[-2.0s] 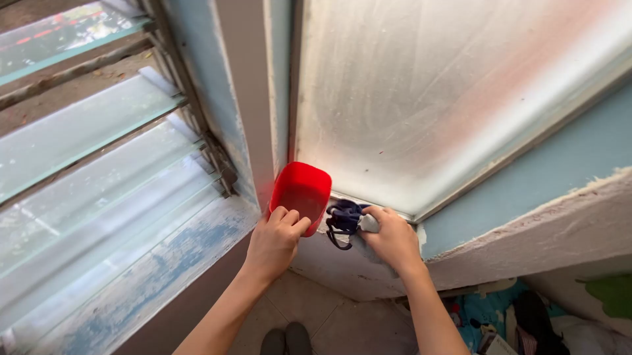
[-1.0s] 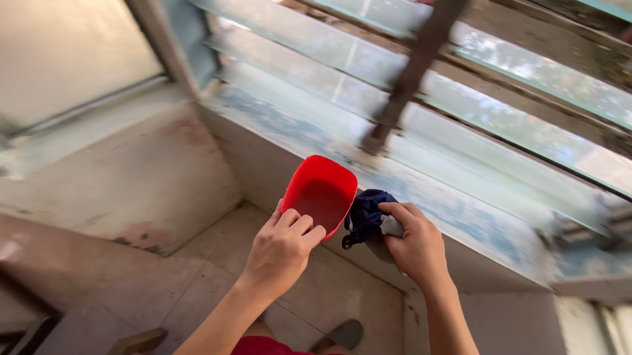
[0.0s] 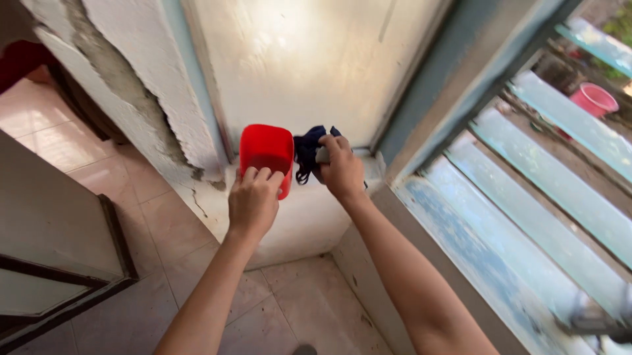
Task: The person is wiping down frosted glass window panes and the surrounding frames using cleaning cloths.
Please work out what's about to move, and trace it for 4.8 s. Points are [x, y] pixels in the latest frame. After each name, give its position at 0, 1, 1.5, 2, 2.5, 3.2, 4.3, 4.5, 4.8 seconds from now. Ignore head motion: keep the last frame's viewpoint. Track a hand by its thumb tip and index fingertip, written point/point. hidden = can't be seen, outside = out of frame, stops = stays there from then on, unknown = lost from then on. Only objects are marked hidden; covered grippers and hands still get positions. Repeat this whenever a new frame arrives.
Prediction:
red plastic container: [267, 158] [250, 158] [254, 156] hidden hidden hidden hidden hidden hidden
navy cloth with straps: [311, 150] [295, 158] [306, 164] hidden hidden hidden hidden hidden hidden
gray cleaning cloth: [324, 158] [306, 192] [360, 255] outside outside outside outside outside outside
left hand: [271, 187]/[279, 178] [264, 186]/[256, 164] [276, 192]/[265, 160] [472, 274]/[483, 250] outside outside outside outside outside
right hand: [324, 158]/[322, 141] [300, 174]/[296, 152] [386, 234]/[383, 235] outside outside outside outside outside outside

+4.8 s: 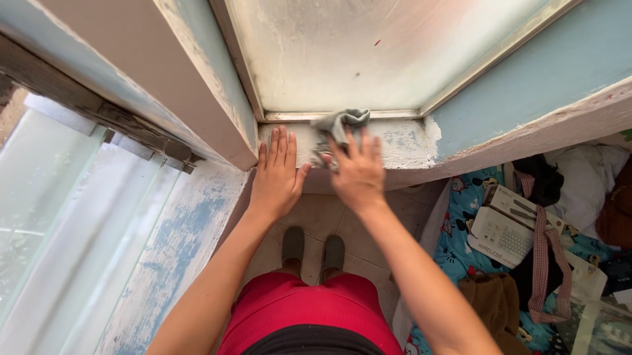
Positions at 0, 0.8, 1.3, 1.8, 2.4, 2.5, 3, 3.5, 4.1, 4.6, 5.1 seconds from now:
gray cleaning cloth: [340, 133] [395, 141] [293, 145] [296, 138] [407, 140] [404, 152] [403, 145] [409, 121] [410, 109] [382, 150] [373, 153]
left hand: [308, 165]/[289, 133] [295, 190]/[284, 153] [279, 199]/[267, 161] [271, 207]/[264, 173] [318, 195]/[323, 165] [323, 194]/[328, 164] [330, 196]/[336, 169] [325, 188]/[332, 163] [318, 170]/[326, 153] [318, 154]/[321, 133] [318, 157]/[320, 135]
right hand: [324, 158]/[328, 134] [376, 156]/[388, 146] [299, 176]/[277, 151] [295, 163]/[286, 133] [393, 158]/[395, 143] [387, 173]/[392, 157] [384, 153]/[397, 144] [407, 131]/[404, 117] [402, 121]/[406, 110] [383, 164]/[381, 140] [367, 155]/[365, 139]

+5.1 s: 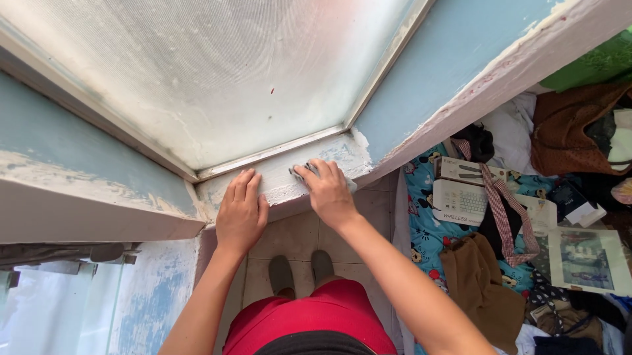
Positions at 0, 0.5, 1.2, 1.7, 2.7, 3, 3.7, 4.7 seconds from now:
gray cleaning cloth: [314, 175] [308, 175] [346, 165] [302, 172] [285, 185] [244, 176] [175, 172] [210, 200]
left hand: [262, 197]/[256, 176] [262, 197]/[258, 176] [265, 200]/[260, 179] [262, 205]/[237, 185] [261, 241]/[226, 210] [261, 244]/[226, 209] [260, 253]/[231, 223] [251, 273]/[248, 265]
right hand: [309, 178]/[302, 164] [303, 186]/[288, 175] [349, 173]/[326, 163] [297, 175]/[282, 172] [288, 198]/[269, 188] [229, 167]/[222, 150] [179, 181]/[167, 162] [221, 205]/[196, 185]

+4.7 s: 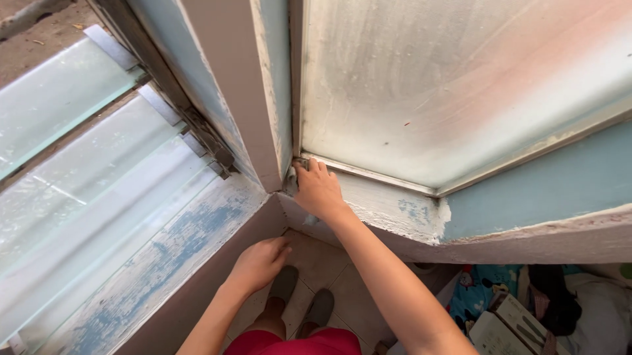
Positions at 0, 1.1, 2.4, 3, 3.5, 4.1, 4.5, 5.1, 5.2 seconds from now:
gray cleaning cloth: [299, 177] [325, 182] [395, 206] [378, 202] [400, 210] [410, 220] [361, 202] [370, 203] [353, 198]
left hand: [288, 251]/[288, 245] [303, 221]/[306, 213] [334, 233]/[347, 194] [336, 209]/[333, 178] [332, 210]/[331, 180] [330, 211]/[328, 182] stops
right hand: [304, 187]/[298, 161] [334, 197]/[318, 168] [351, 227]/[376, 197] [345, 206]/[366, 183] [369, 214]/[384, 194] [397, 235]/[403, 213] [332, 219]/[338, 197] [345, 213]/[353, 191] [328, 212]/[332, 190]

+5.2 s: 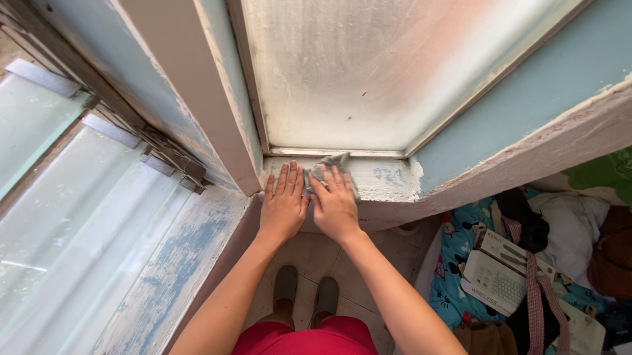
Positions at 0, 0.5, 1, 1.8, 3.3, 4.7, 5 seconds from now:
gray cleaning cloth: [331, 175] [377, 175] [286, 167] [324, 171] [276, 157] [277, 162] [323, 170]
left hand: [309, 195]/[300, 167] [304, 205]/[294, 175] [275, 245]/[268, 216] [275, 235]/[268, 210] [267, 230]/[262, 205] [268, 215]/[267, 201] [294, 203]/[291, 183]
right hand: [311, 194]/[309, 172] [356, 188]/[362, 171] [269, 191]/[265, 159] [314, 188]/[307, 169] [275, 171]/[258, 157] [274, 187]/[263, 161] [319, 189]/[310, 169]

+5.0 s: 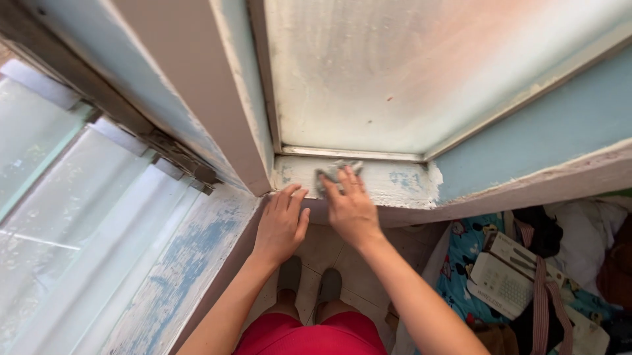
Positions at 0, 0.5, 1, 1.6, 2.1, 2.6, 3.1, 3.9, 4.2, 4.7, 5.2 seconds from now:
gray cleaning cloth: [338, 176] [359, 170] [413, 184] [366, 185] [421, 186] [320, 184] [368, 182] [322, 179] [334, 174] [417, 191] [320, 177]
left hand: [306, 211]/[304, 190] [316, 210]/[309, 184] [308, 217]/[302, 186] [372, 205]/[359, 161] [418, 205]/[424, 182] [323, 195]/[322, 179] [376, 191]/[371, 181] [333, 195]/[327, 172] [338, 194]/[338, 173] [425, 209]/[436, 189] [318, 190]/[322, 176]
right hand: [332, 196]/[324, 174] [342, 189]/[343, 162] [403, 203]/[381, 176] [384, 198]/[382, 188] [450, 225]/[441, 219] [428, 236]/[418, 231] [429, 245]/[421, 241] [398, 211]/[394, 188] [409, 218]/[403, 194] [448, 228]/[449, 202] [438, 239]/[430, 216]

